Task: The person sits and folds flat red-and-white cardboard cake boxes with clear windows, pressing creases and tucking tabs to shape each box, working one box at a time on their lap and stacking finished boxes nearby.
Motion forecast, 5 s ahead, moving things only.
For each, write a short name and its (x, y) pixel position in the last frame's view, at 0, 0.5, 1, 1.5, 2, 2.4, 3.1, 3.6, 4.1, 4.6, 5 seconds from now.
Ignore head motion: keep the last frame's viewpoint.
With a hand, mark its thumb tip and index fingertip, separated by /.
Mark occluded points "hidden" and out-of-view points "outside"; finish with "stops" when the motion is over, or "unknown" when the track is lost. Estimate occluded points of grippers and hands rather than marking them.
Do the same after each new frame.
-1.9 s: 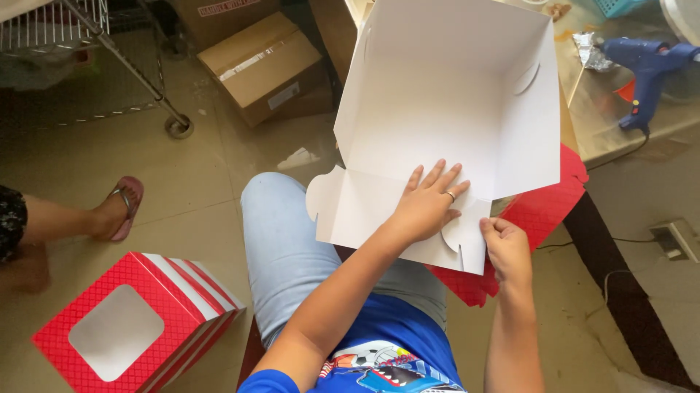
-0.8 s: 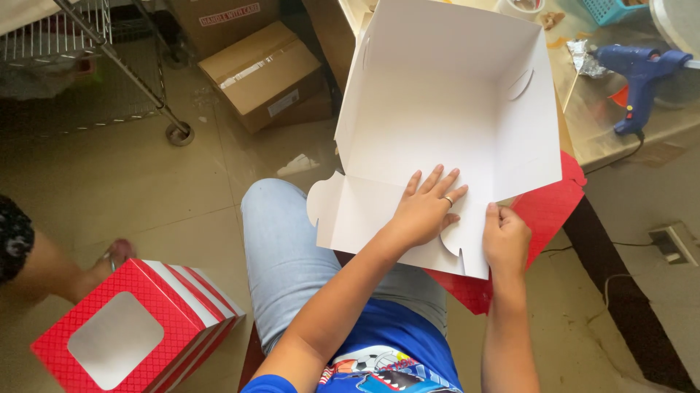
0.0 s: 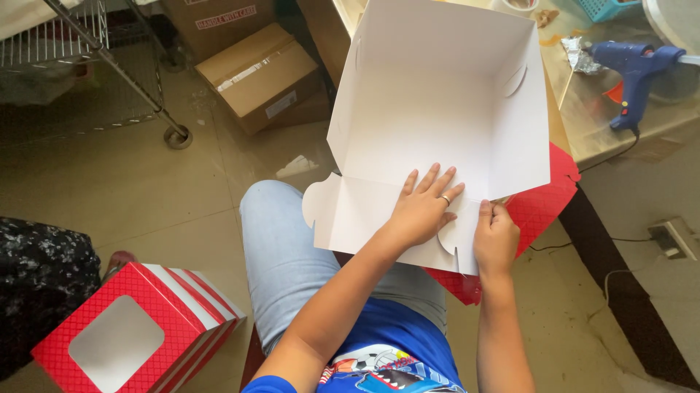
white cardboard cake box base: (430, 135) (430, 136) (429, 136) (430, 132) (429, 133) (430, 133) (430, 126) (437, 136) (438, 135) (440, 147) (442, 143)
left hand: (452, 218)/(462, 184) (451, 218)/(461, 185) (450, 218)/(462, 185) (450, 215)/(462, 184) (449, 216)/(461, 184) (450, 216)/(461, 184) (429, 213)/(450, 184) (299, 215)/(303, 198) (351, 223)/(348, 203) (358, 232)/(345, 212) (359, 236)/(348, 215)
right hand: (486, 201)/(482, 212) (486, 202)/(481, 214) (485, 201)/(481, 212) (486, 226)/(483, 226) (473, 254)/(475, 261) (477, 253)/(481, 265) (456, 254)/(476, 230) (537, 252)/(557, 246) (535, 252)/(525, 258) (555, 256)/(539, 266) (572, 259)/(557, 257)

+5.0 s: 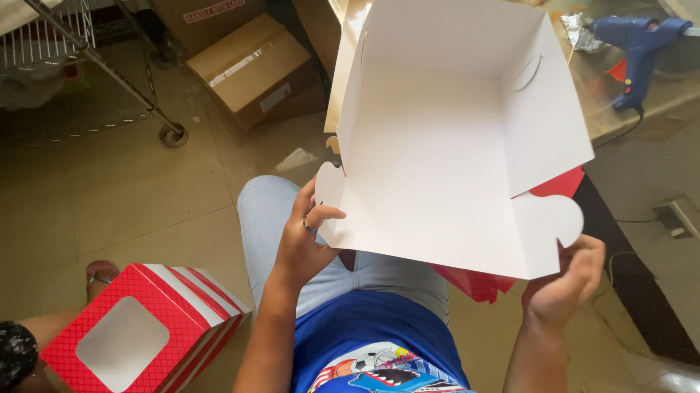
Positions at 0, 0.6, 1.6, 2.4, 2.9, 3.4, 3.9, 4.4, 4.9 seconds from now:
white cardboard cake box base: (439, 136) (442, 138) (442, 131) (443, 131) (457, 139) (454, 139) (459, 145) (448, 173) (447, 172)
left hand: (356, 235)/(342, 215) (352, 246)/(342, 207) (441, 209)/(413, 202) (409, 248)/(410, 212) (405, 173)/(409, 149) (379, 210)/(388, 184) (352, 225)/(360, 215) (407, 257)/(421, 234) (413, 216)/(447, 158)
right hand: (576, 252)/(560, 249) (503, 265)/(489, 253) (506, 245)/(489, 227) (531, 247)/(540, 228) (489, 256)/(505, 244) (511, 239)/(519, 223) (527, 241)/(536, 223) (544, 250)/(552, 229) (556, 250)/(573, 209)

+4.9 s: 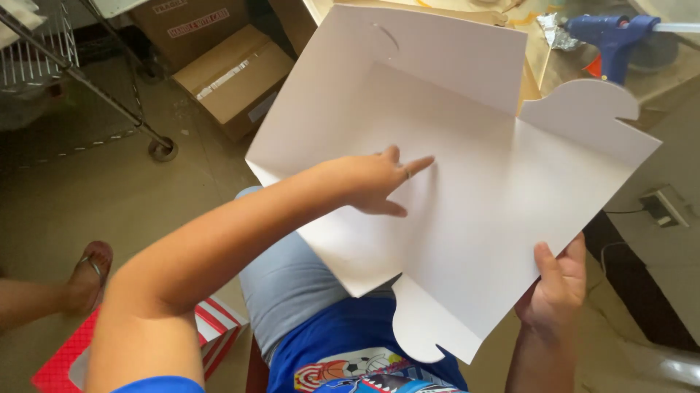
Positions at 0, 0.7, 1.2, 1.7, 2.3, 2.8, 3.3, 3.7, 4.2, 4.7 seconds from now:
white cardboard cake box base: (432, 175) (418, 166) (399, 163) (398, 162) (435, 177) (428, 177) (432, 176) (430, 172) (414, 175) (404, 190)
left hand: (401, 219)/(431, 160) (472, 214)/(428, 115) (462, 216)/(432, 118) (462, 228)/(442, 128) (437, 208)/(447, 152) (413, 230)/(422, 200) (417, 225)/(423, 198) (417, 216)/(422, 197) (418, 256)/(434, 213) (351, 299)/(370, 264)
right hand: (543, 246)/(557, 205) (537, 226)/(552, 178) (467, 186)/(486, 156) (447, 170)/(451, 132) (558, 226)/(563, 207) (557, 212)/(526, 174) (507, 189)/(500, 155) (498, 192)/(483, 175) (541, 207)/(520, 177) (540, 252)/(534, 232)

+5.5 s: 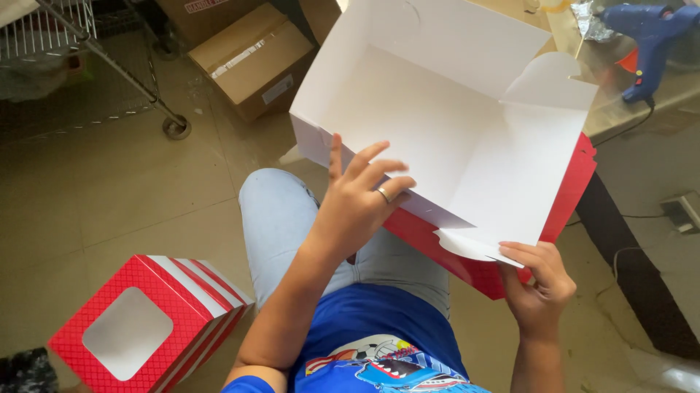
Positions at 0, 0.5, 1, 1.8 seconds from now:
left hand: (401, 193)/(406, 184) (422, 196)/(425, 186) (424, 207)/(406, 188) (427, 208)/(406, 196)
right hand: (500, 255)/(505, 247) (469, 224)/(490, 217) (485, 225)/(512, 222) (475, 226)/(501, 227)

